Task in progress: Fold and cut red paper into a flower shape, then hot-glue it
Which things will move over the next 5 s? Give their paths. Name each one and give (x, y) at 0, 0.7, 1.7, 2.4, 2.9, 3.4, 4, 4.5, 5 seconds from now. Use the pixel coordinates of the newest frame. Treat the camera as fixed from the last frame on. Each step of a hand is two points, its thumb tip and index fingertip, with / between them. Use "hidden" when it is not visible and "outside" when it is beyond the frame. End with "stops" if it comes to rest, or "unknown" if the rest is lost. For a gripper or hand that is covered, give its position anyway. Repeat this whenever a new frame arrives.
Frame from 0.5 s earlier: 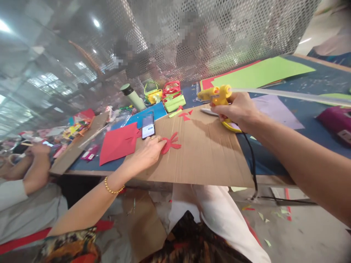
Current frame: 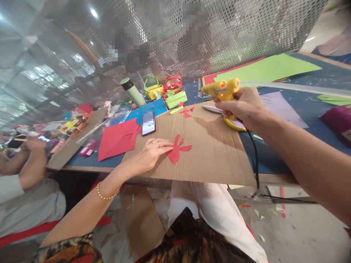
yellow hot glue gun: (225, 89) (218, 98) (202, 109) (197, 116) (193, 121) stops
red paper flower cutout: (177, 149) (178, 149) (185, 143) (181, 141) stops
left hand: (160, 149)/(174, 149) (169, 155)/(177, 150) (178, 137)/(177, 135) (176, 132)/(177, 129) (178, 133)/(176, 136) (177, 137)/(179, 140) (178, 142)/(179, 146) (178, 136)/(185, 138) (177, 133)/(182, 137)
right hand: (217, 107)/(217, 106) (211, 114)/(212, 112) (195, 119)/(200, 121) unknown

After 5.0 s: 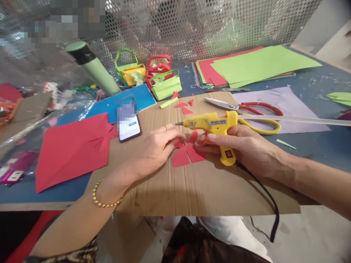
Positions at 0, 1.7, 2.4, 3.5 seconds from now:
yellow hot glue gun: (214, 123) (212, 125) (243, 109) (218, 132)
left hand: (177, 138)/(185, 143) (182, 145)/(185, 148) (181, 144)/(181, 149) (180, 143)/(183, 149)
right hand: (201, 135)/(200, 141) (200, 138)/(198, 144) (233, 122)/(260, 148) (215, 143)/(253, 156)

